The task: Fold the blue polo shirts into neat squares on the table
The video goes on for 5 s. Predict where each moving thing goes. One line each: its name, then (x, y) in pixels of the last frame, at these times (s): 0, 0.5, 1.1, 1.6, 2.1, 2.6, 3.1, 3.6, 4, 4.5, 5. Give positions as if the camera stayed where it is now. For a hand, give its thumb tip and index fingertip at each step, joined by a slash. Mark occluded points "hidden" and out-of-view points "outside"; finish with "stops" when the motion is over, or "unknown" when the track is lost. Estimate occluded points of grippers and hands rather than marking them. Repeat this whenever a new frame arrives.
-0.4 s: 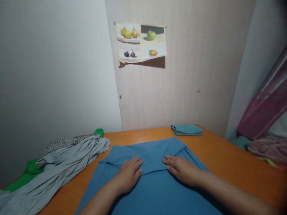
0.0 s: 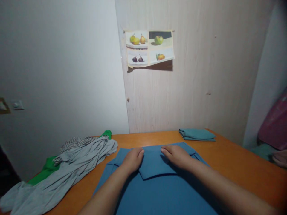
blue polo shirt: (158, 185) (158, 184) (160, 185) (157, 188) (153, 182) (156, 184) (152, 187) (159, 190) (157, 186) (158, 188) (158, 185)
left hand: (144, 151)/(145, 153) (137, 157)/(130, 151) (159, 177)/(162, 157) (152, 143)/(156, 145) (150, 139)/(154, 139) (151, 141)/(155, 140) (151, 144)/(156, 142) (155, 153)/(152, 160) (162, 162)/(156, 153) (164, 166)/(156, 154) (165, 168)/(156, 154)
right hand: (161, 150)/(160, 150) (171, 154)/(175, 147) (174, 144)/(174, 144) (162, 181)/(158, 177) (154, 157)/(153, 156) (157, 165)/(155, 164) (149, 172)/(148, 160) (170, 156)/(166, 159) (165, 169)/(163, 160) (181, 153)/(181, 147) (179, 162)/(177, 164)

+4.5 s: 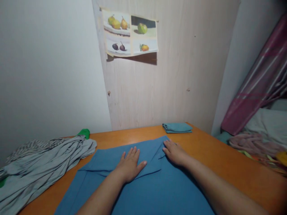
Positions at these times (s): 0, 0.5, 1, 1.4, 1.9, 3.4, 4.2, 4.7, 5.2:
blue polo shirt: (141, 184) (140, 182) (141, 181) (142, 182) (141, 182) (141, 184) (142, 195) (138, 208) outside
left hand: (146, 161)/(139, 150) (148, 163)/(139, 150) (148, 163)/(139, 150) (149, 163)/(139, 150) (124, 150)/(117, 148) (146, 165)/(142, 153) (139, 168)/(132, 156) outside/(110, 189) outside/(99, 206)
right hand: (164, 146)/(164, 141) (161, 155)/(160, 157) (162, 147)/(165, 140) (160, 146)/(162, 139) (160, 148)/(162, 142) (147, 167)/(146, 154) (147, 168)/(146, 153) (152, 202)/(151, 173) (162, 210)/(159, 183)

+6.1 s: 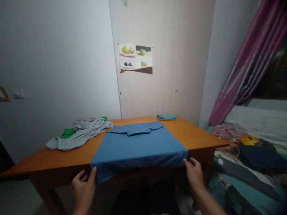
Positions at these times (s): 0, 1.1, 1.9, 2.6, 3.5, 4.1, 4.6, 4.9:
blue polo shirt: (138, 146) (138, 137) (139, 130) (139, 136) stops
left hand: (97, 167)/(87, 169) (92, 144)/(97, 140) (107, 120)/(108, 120) (112, 126)/(113, 125) (119, 129)/(122, 124) (120, 126)/(120, 127) (118, 127)/(116, 127) (119, 124)/(118, 124)
right hand: (185, 159)/(189, 158) (184, 130)/(185, 130) (165, 115)/(165, 116) (161, 123)/(161, 122) unknown

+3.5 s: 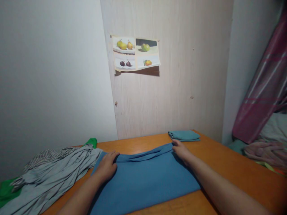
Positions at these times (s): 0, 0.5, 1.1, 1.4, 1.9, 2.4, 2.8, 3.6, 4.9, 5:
blue polo shirt: (146, 179) (146, 177) (146, 178) (145, 178) (141, 176) (140, 174) (141, 175) (143, 178) (146, 171) (144, 157)
left hand: (113, 165)/(119, 153) (115, 157)/(115, 157) (112, 159)/(109, 157) (113, 155)/(111, 154) (130, 154)/(131, 153) (131, 155)/(132, 154) (130, 153)/(131, 152) (142, 159)/(138, 152) (109, 154)/(108, 153) (107, 145)/(106, 144)

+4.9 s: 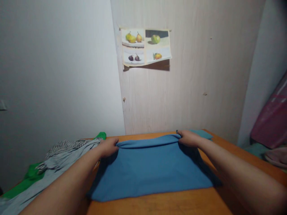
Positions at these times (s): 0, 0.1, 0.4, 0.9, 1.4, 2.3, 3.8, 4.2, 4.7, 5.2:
blue polo shirt: (152, 167) (151, 153) (152, 141) (157, 198) (158, 194) (156, 202) (161, 200) (159, 203) (157, 206) (159, 207)
left hand: (117, 148)/(117, 147) (116, 139)/(115, 139) (105, 152)/(108, 150) outside unknown
right hand: (181, 141)/(179, 140) (183, 132)/(182, 131) (200, 142)/(195, 140) outside outside outside/(207, 206) (226, 208)/(210, 194) outside/(215, 199) outside/(223, 201) outside/(232, 211)

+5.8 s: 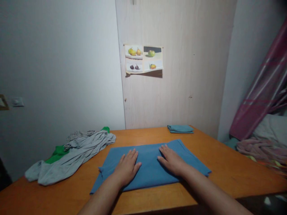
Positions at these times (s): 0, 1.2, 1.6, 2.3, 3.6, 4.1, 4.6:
left hand: (140, 164)/(138, 154) (141, 165)/(145, 161) (144, 167)/(144, 158) (140, 158)/(137, 151) (140, 155)/(135, 149) (138, 157)/(133, 150) (137, 156)/(132, 150)
right hand: (159, 158)/(160, 149) (153, 165)/(149, 159) (151, 170)/(147, 160) (150, 171)/(147, 160) (149, 167)/(148, 155) (167, 150)/(168, 145) (181, 141)/(183, 144)

